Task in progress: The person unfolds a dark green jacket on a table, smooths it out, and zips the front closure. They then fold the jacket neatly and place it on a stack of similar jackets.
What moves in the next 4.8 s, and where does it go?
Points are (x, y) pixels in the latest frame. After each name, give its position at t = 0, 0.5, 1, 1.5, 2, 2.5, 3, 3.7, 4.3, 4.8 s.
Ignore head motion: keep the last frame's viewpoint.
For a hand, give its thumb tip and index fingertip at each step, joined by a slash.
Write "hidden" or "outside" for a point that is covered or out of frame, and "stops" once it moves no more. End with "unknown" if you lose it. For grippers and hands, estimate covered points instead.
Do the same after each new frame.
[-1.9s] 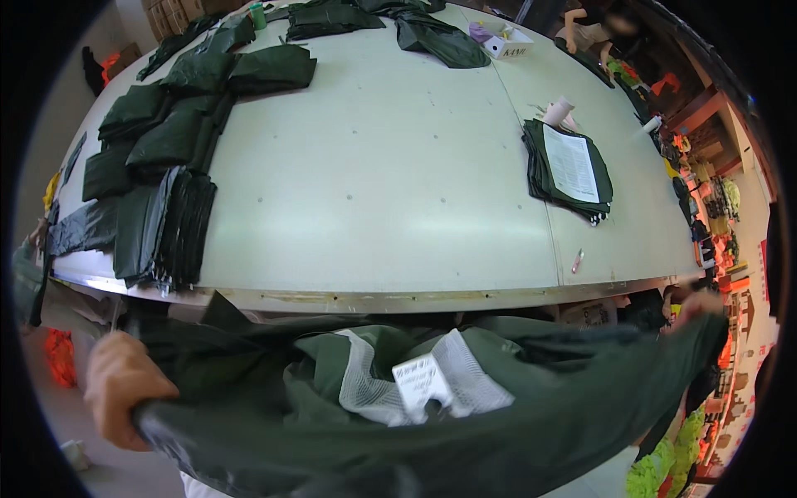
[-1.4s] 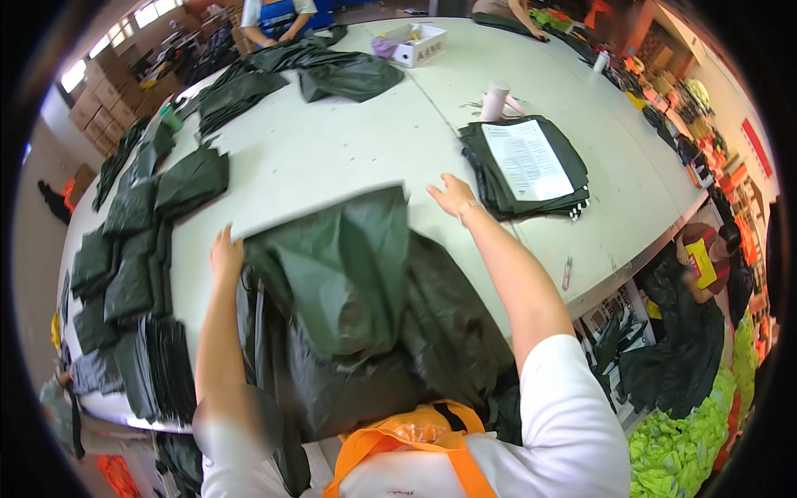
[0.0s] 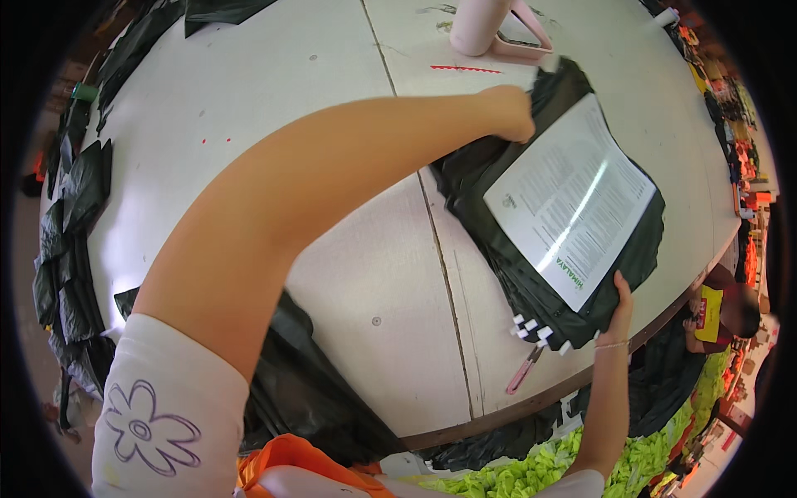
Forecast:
dark green jacket: (299, 386) (299, 386) (299, 386) (232, 356) (222, 357) (207, 380) (200, 382) (201, 397) (204, 384) (192, 396)
stack of dark green pouches with paper sheet on top: (558, 205) (563, 171) (568, 156) (575, 152) stops
left hand: (524, 143)/(513, 119) (530, 195)/(484, 155) (313, 253)/(287, 200) (179, 371)/(156, 357) (206, 404)/(212, 406) (190, 408)/(200, 405) (176, 425)/(187, 417) (151, 388)/(145, 381) (214, 403)/(208, 396) (156, 374)/(138, 365)
right hand: (618, 272)/(604, 263) (599, 242)/(585, 230) (629, 255)/(616, 241) (300, 365)/(295, 332) (266, 352)/(289, 355) (276, 351)/(283, 338) (222, 383)/(212, 367) (275, 397)/(263, 385) (219, 363)/(246, 361) (219, 427)/(196, 409)

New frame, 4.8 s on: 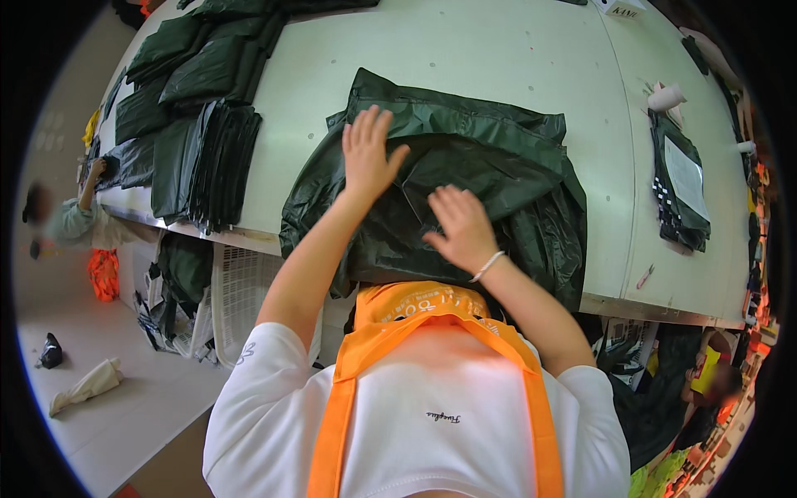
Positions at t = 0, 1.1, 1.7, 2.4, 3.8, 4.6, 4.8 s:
dark green jacket: (433, 187) (460, 181) (450, 175) (451, 171) (451, 182) (441, 177) (441, 177)
pink thread snips: (645, 276) (648, 232) (484, 113) (474, 110) (469, 111) (598, 176) (606, 209)
left hand: (406, 143)/(390, 121) (463, 132)/(464, 122) (462, 122)/(459, 120) (460, 122)/(461, 119) (458, 121)/(455, 118) (348, 283)/(334, 276) (305, 352)/(295, 347)
right hand: (432, 236)/(436, 199) (641, 243)/(645, 242) (485, 132)/(490, 129) (476, 131)/(479, 125) (465, 129)/(471, 127) (602, 189)/(605, 186) (600, 208)/(608, 206)

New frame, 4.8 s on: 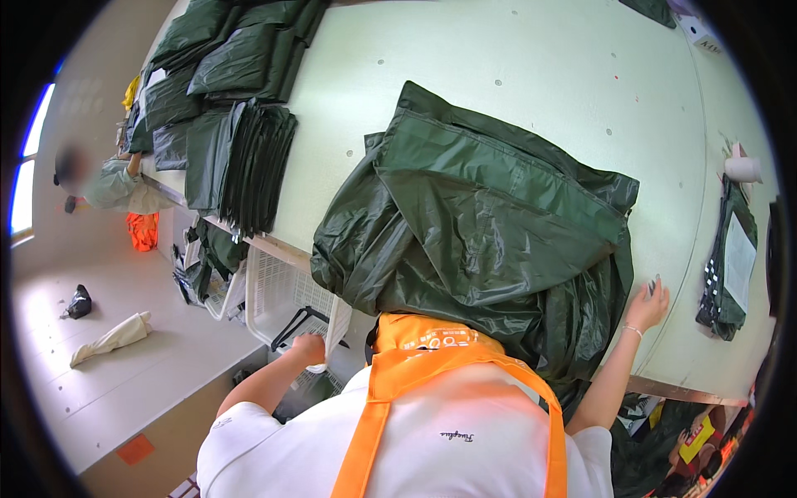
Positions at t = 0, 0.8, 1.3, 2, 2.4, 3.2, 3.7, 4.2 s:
left hand: (327, 356)/(319, 349) (496, 209)/(499, 180) (513, 231)/(516, 216) (477, 236)/(481, 229) (484, 235)/(491, 222) (495, 189)/(497, 179) (506, 149)/(509, 138) (500, 127)/(509, 121)
right hand: (646, 279)/(655, 277) (507, 230)/(500, 211) (500, 288)/(494, 263) (494, 251)/(501, 233) (503, 218)/(517, 214) (510, 200)/(512, 191) (517, 192)/(517, 177) (524, 178)/(522, 171)

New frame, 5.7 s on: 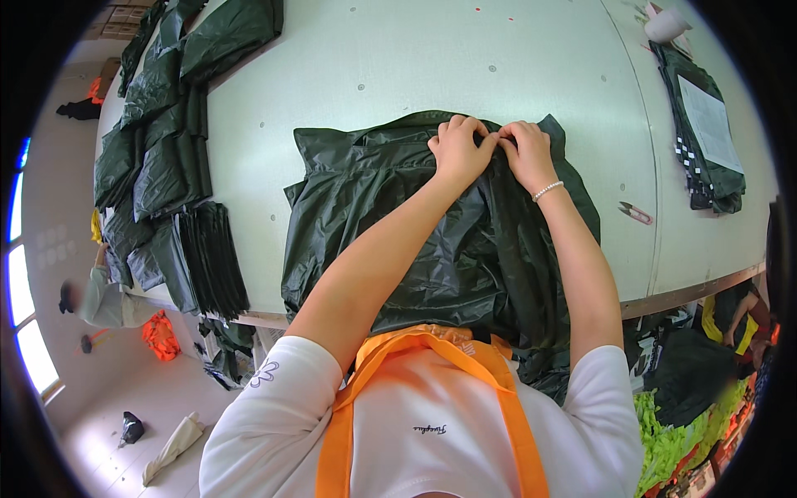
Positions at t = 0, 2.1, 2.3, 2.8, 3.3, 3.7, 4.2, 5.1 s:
dark green jacket: (442, 237) (411, 279) (413, 282) (409, 285) (450, 269) (468, 246) (484, 264) (480, 259)
pink thread snips: (635, 213) (252, 318) (253, 329) (244, 360) (599, 199) (596, 192) (616, 205) (672, 250)
left hand: (493, 139)/(482, 136) (318, 241)/(317, 229) (319, 246)/(318, 234) (315, 249)/(318, 234) (333, 212)/(311, 198) (526, 227)/(505, 208) (539, 210)/(520, 168) (568, 202)/(565, 197)
right hand: (501, 141)/(503, 136) (326, 246)/(331, 228) (329, 250)/(334, 235) (325, 262)/(335, 246) (585, 186)/(588, 179) (572, 183)/(583, 168) (603, 192)/(608, 183) (580, 202)/(578, 198)

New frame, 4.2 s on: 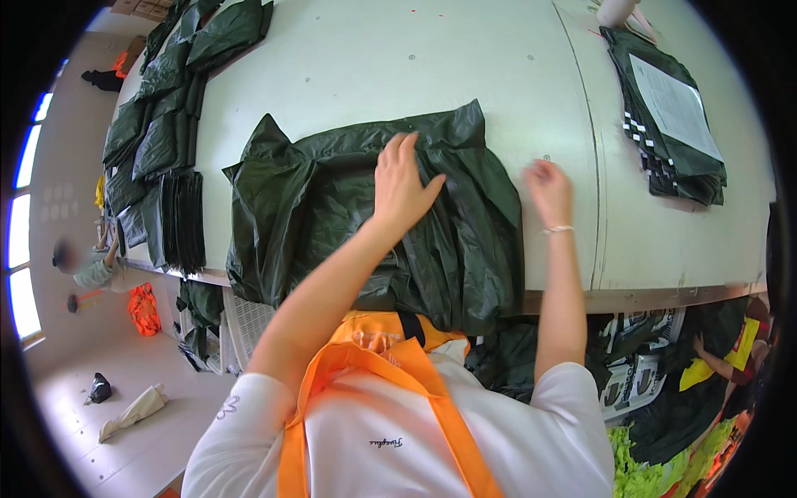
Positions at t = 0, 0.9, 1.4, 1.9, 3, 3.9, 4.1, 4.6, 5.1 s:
dark green jacket: (374, 224) (378, 224) (377, 232) (374, 221) (417, 456) (367, 175) (359, 120) (353, 132) (351, 131)
pink thread snips: (488, 148) (473, 135) (475, 133) (605, 174) (626, 194) stops
left hand: (438, 177)/(411, 134) (444, 154)/(435, 147) (434, 155)/(422, 148) (400, 190)/(384, 185) (293, 497)/outside unknown
right hand: (530, 171)/(539, 163) (457, 153)/(458, 151) (450, 157)/(455, 157) (602, 177)/(617, 171) (589, 443)/(595, 443) unknown

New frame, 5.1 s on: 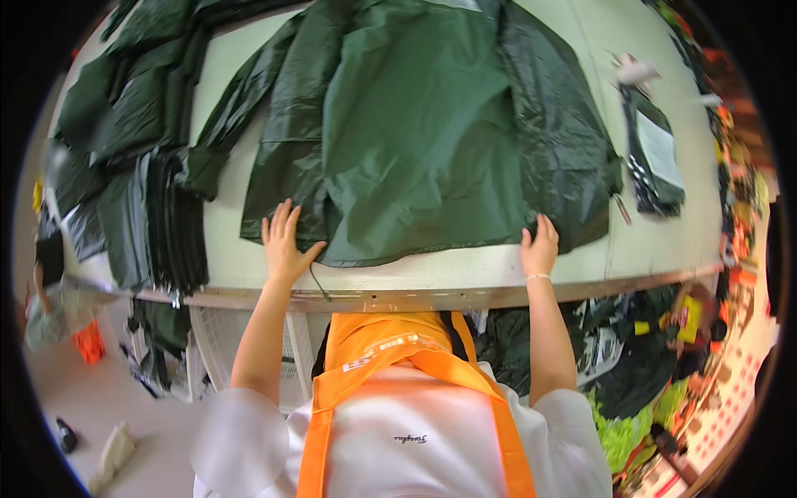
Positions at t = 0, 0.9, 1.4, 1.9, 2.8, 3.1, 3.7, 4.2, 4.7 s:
dark green jacket: (417, 131) (439, 167) (436, 165) (458, 145) (442, 153) (435, 156) (429, 158) (423, 158) (439, 180)
left hand: (320, 242)/(298, 208) (444, 285)/(448, 270) (412, 254)/(425, 244) (398, 252)/(407, 246) (408, 245)/(416, 242) (419, 249)/(421, 249) (304, 233)/(286, 222) (356, 224)/(363, 221) (452, 250)/(453, 255)
right hand: (529, 231)/(539, 215) (471, 227)/(451, 229) (444, 234)/(451, 209) (425, 235)/(430, 232) (429, 247)/(435, 241) (477, 254)/(499, 231) (438, 257)/(448, 242) (450, 267)/(457, 260) (477, 261)/(478, 268)

